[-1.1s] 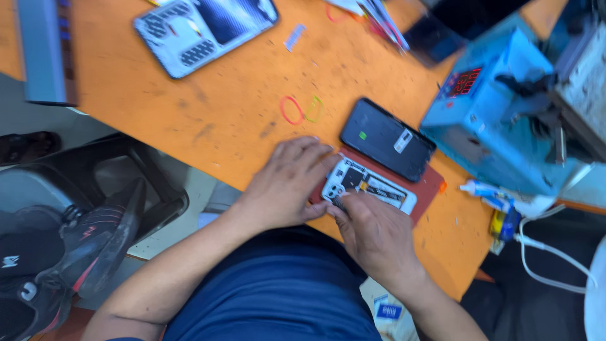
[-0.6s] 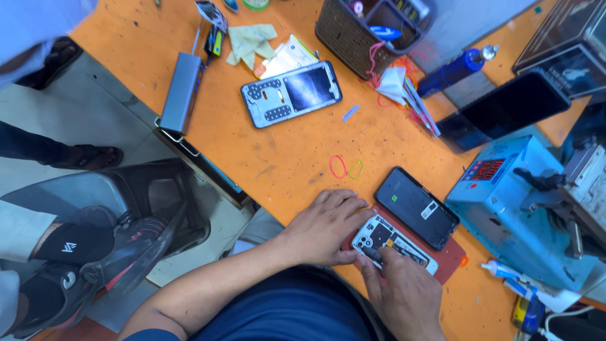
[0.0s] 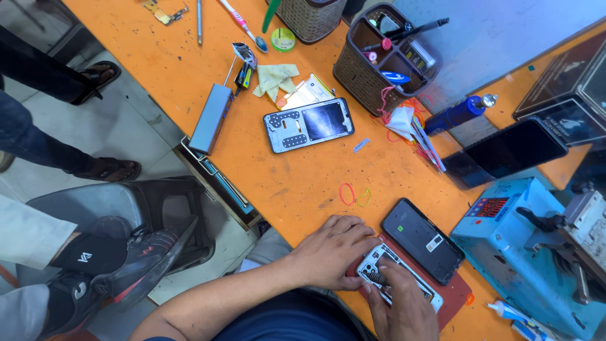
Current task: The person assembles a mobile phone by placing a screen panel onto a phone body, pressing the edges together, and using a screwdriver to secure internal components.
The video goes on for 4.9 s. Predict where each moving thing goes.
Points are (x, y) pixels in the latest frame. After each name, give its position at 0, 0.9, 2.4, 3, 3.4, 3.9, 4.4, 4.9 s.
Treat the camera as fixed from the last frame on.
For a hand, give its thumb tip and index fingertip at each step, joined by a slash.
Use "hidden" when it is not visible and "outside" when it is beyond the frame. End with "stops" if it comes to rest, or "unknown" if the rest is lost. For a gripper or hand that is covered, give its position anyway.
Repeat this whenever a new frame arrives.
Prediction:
precision screwdriver: (377, 278) (456, 248) (434, 282) (411, 269) (408, 268) (400, 270) (386, 264) (387, 260)
left hand: (359, 287)/(378, 240) (365, 277)/(381, 231) stops
right hand: (365, 285)/(384, 269) (443, 241)/(482, 240) (423, 274)/(456, 272) (397, 264)/(431, 257) (393, 263)/(427, 255) (383, 265)/(419, 258) (372, 275)/(396, 259) (368, 272)/(391, 255)

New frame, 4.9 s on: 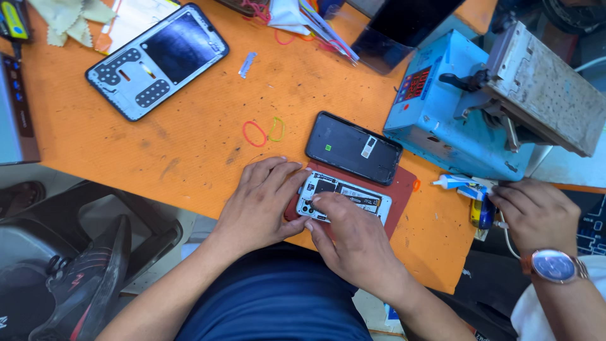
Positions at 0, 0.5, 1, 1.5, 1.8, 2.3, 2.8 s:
precision screwdriver: (325, 202) (326, 197) (364, 139) (431, 204) (425, 220) stops
left hand: (305, 223)/(306, 172) (304, 221)/(306, 169) (307, 221)/(308, 168) (312, 218)/(311, 168) (340, 229)/(348, 197) (345, 220)/(345, 202) (345, 219)/(345, 200)
right hand: (308, 222)/(325, 199) (317, 204)/(332, 184) (350, 138)/(384, 118) (427, 199)/(456, 193) (421, 215)/(445, 210) (415, 216)/(439, 212) (414, 216)/(440, 213)

